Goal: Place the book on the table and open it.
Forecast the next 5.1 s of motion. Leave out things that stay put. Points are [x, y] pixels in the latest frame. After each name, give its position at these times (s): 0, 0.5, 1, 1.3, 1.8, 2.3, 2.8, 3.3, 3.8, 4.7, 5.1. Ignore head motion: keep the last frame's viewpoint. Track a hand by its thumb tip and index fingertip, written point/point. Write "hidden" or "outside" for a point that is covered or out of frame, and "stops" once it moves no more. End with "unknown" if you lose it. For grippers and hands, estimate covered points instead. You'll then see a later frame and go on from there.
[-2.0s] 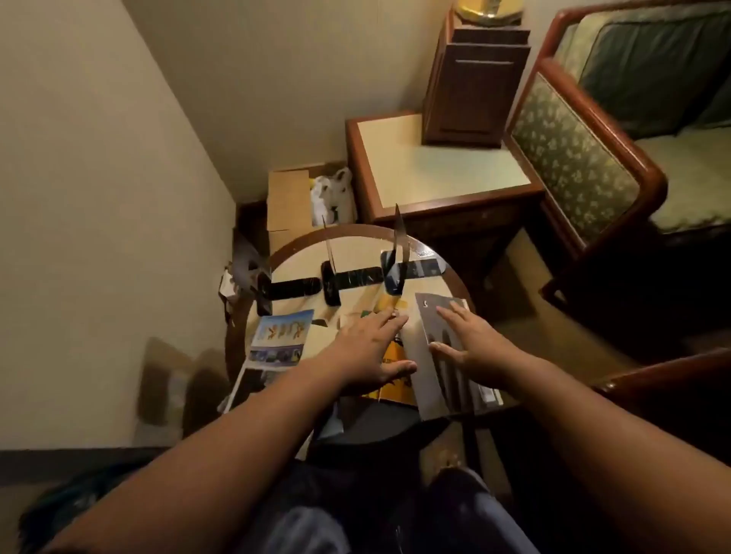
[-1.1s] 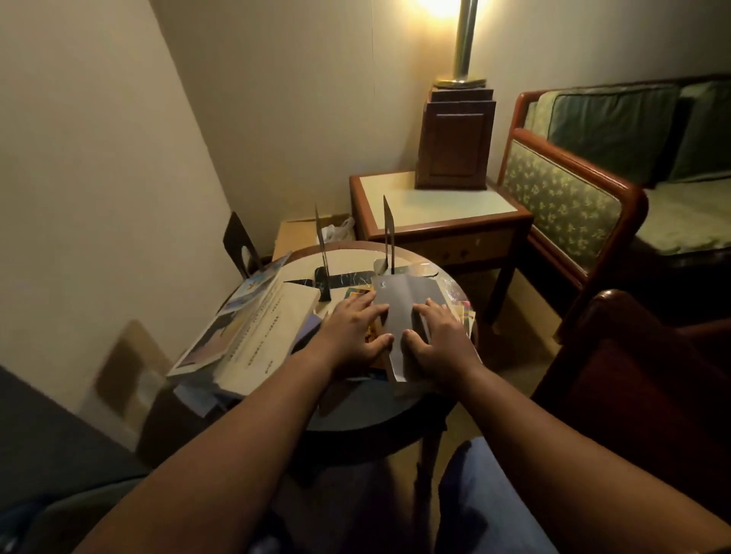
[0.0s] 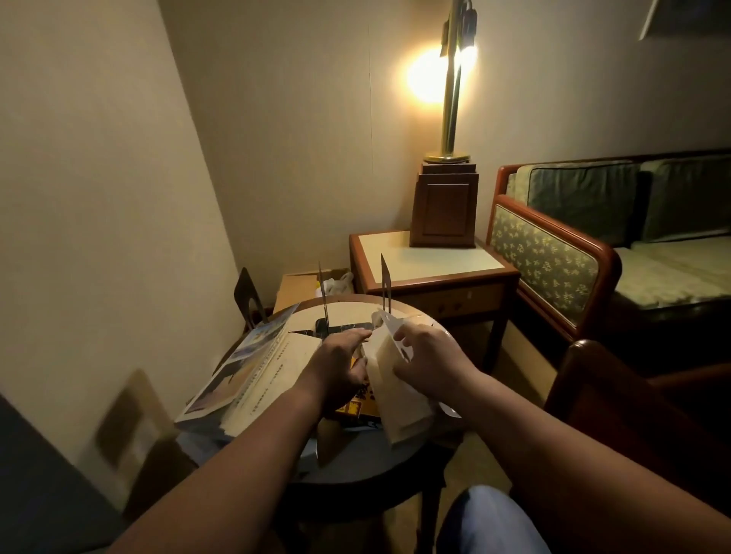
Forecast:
gray paperback book: [402, 383] [429, 373] [422, 378] [427, 376] [421, 376] [407, 371] [404, 370] [431, 366] [432, 371] [424, 370] [430, 372]
left hand: [366, 358]/[370, 328] [422, 375]/[420, 350] [407, 371]/[408, 358] [406, 366]/[407, 355] [405, 368]/[405, 349] [377, 366]/[372, 332] [371, 363]/[369, 330] [409, 368]/[414, 341] [418, 380]/[417, 363] [391, 372]/[392, 341] [419, 379]/[411, 352]
right hand: [394, 358]/[393, 331] [474, 347]/[465, 330] [461, 347]/[463, 341] [455, 353]/[467, 346] [447, 358]/[441, 353] [385, 377]/[388, 342] [400, 401]/[391, 344] [487, 359]/[473, 336] [474, 382]/[469, 364] [432, 363]/[430, 337] [462, 366]/[450, 348]

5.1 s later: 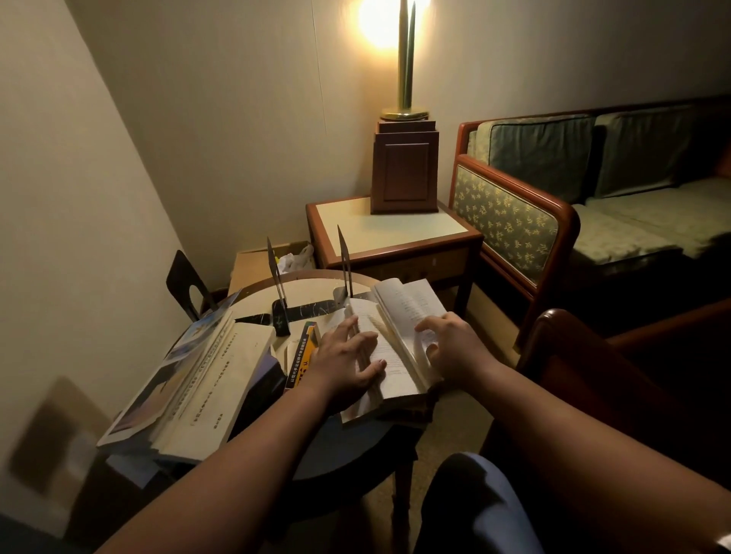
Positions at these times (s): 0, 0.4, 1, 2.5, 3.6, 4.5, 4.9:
gray paperback book: [395, 352] [382, 350] [397, 342] [391, 350] [379, 351] [394, 348] [388, 349]
left hand: [384, 362]/[375, 332] [364, 366]/[361, 336] [408, 358]/[405, 323] [404, 375]/[395, 316] [334, 346]/[342, 315] [394, 355]/[393, 332] [386, 361]/[383, 325]
right hand: [428, 343]/[415, 324] [392, 352]/[400, 346] [441, 344]/[440, 312] [403, 341]/[405, 314] [403, 397]/[408, 352] [410, 359]/[407, 338] [400, 357]/[399, 348]

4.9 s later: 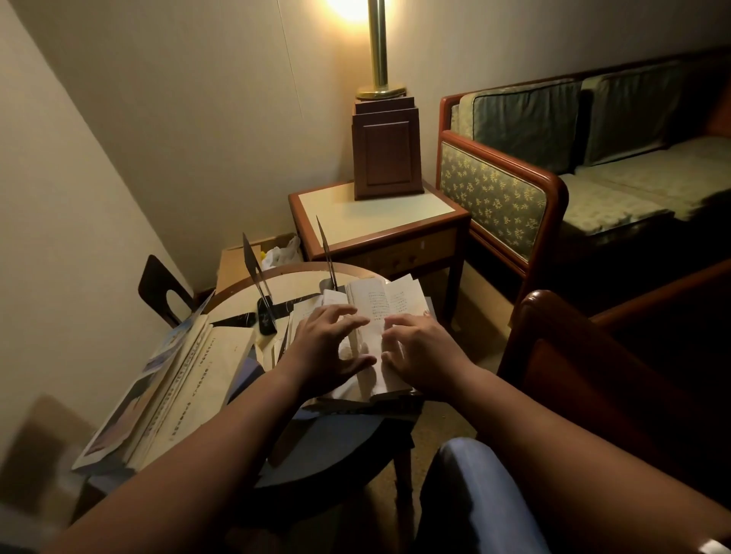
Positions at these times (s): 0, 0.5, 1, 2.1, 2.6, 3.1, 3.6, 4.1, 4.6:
gray paperback book: [372, 343] [360, 346] [366, 346] [375, 345] [368, 348] [358, 351] [351, 355] [353, 354] [357, 359]
left hand: [371, 356]/[366, 318] [352, 355]/[345, 323] [352, 352]/[344, 323] [391, 375]/[384, 312] [386, 376]/[381, 314] [372, 386]/[364, 318] [333, 354]/[312, 316] [322, 352]/[328, 318] [365, 339]/[364, 317]
right hand: [385, 350]/[384, 340] [370, 352]/[374, 340] [388, 319]/[398, 296] [388, 348]/[397, 311] [386, 335]/[395, 303] [368, 349]/[377, 312] [364, 337]/[374, 306] [370, 336]/[380, 306] [363, 328]/[359, 318]

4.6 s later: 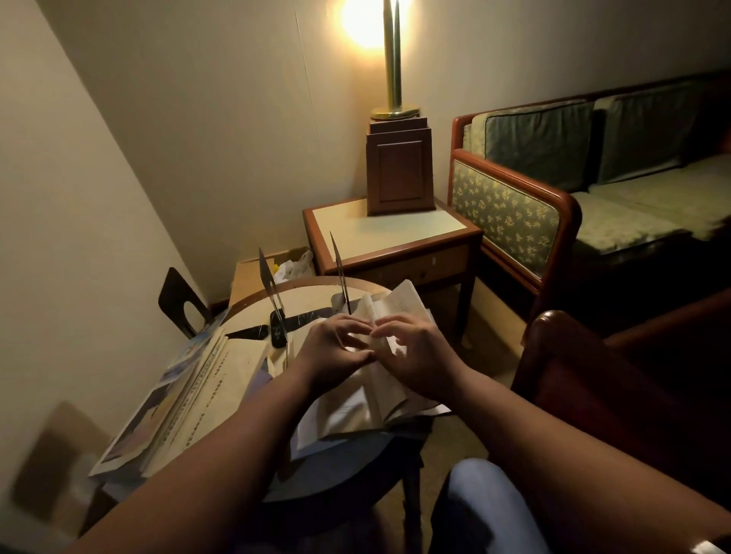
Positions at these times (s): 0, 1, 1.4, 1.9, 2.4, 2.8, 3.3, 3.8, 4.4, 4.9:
left hand: [376, 355]/[375, 333] [350, 372]/[340, 340] [374, 369]/[362, 333] [403, 389]/[390, 334] [408, 393]/[394, 337] [409, 394]/[395, 338] [407, 395]/[392, 337] [404, 397]/[387, 333] [402, 395]/[388, 333] [348, 334]/[344, 316]
right hand: [374, 344]/[371, 333] [374, 373]/[376, 336] [415, 340]/[411, 313] [437, 361]/[430, 345] [425, 367]/[428, 337] [416, 384]/[407, 342] [390, 343]/[398, 315] [401, 381]/[408, 341] [395, 357]/[403, 326] [389, 350]/[397, 319]

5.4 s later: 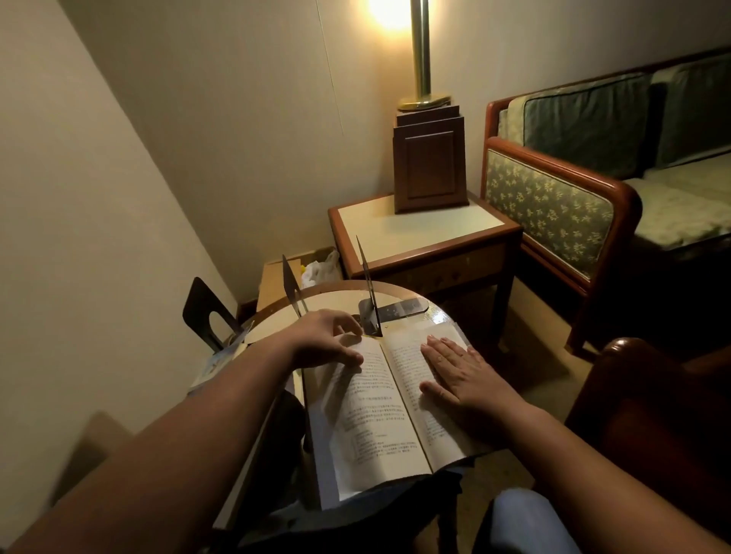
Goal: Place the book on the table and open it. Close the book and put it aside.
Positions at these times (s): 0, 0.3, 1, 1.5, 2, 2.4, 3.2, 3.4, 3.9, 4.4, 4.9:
gray paperback book: [394, 406] [389, 412] [440, 410] [434, 401] [422, 393] [406, 390] [369, 352] [332, 322] [187, 239] [209, 294] [225, 306]
left hand: [367, 356]/[365, 335] [370, 340]/[366, 321] [386, 330]/[394, 324] [401, 403]/[375, 348] [389, 404]/[364, 351] [376, 388]/[347, 364] [359, 361]/[351, 322] [316, 315]/[310, 270] [155, 237]/[153, 196] [188, 293]/[196, 265] [204, 314]/[207, 296]
right hand: [420, 380]/[422, 340] [384, 367]/[376, 343] [415, 355]/[411, 321] [427, 358]/[412, 324] [399, 402]/[408, 344] [393, 391]/[392, 343] [381, 362]/[378, 319] [375, 382]/[374, 334] [367, 398]/[380, 394] [372, 392]/[381, 380] [374, 397]/[383, 378]

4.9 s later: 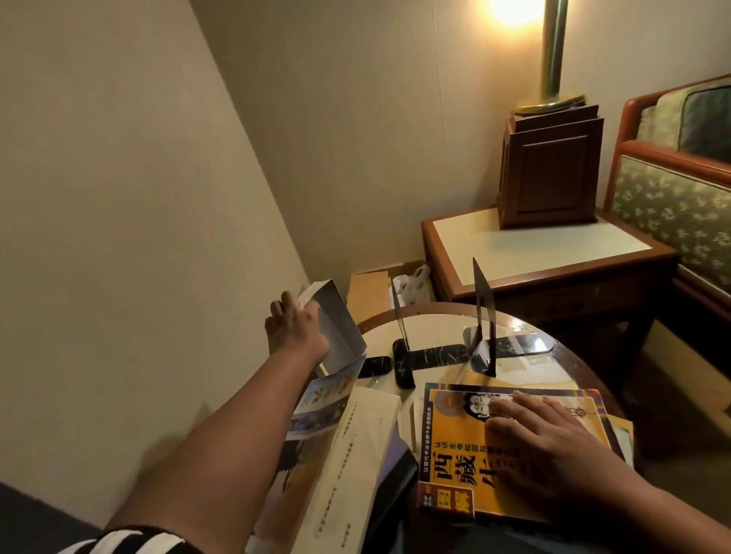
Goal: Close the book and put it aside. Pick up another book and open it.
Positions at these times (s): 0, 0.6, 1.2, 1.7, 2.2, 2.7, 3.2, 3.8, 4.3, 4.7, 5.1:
gray paperback book: [332, 327] [335, 327] [335, 344] stops
blue and orange cover book: [329, 463] [329, 463] [329, 504] [377, 469] [562, 433] [594, 470] [602, 490] [512, 461] [494, 465] [490, 468] [488, 483]
left hand: [310, 331]/[313, 312] [324, 343]/[325, 322] [347, 459]/[332, 394] [396, 420]/[365, 343] [565, 394]/[507, 324] [603, 459]/[555, 396] [583, 435]/[553, 388] [458, 437]/[460, 402] [433, 448]/[425, 403] [436, 444]/[431, 413] [480, 436]/[472, 398]
right hand: [500, 461]/[504, 433] [501, 455]/[506, 435] [501, 468]/[505, 438] [494, 431]/[484, 371] [587, 378]/[604, 317] [594, 432]/[611, 367] [598, 404]/[599, 378] [540, 433]/[521, 399] [539, 433]/[527, 390] [531, 407]/[520, 365] [479, 415]/[485, 397]

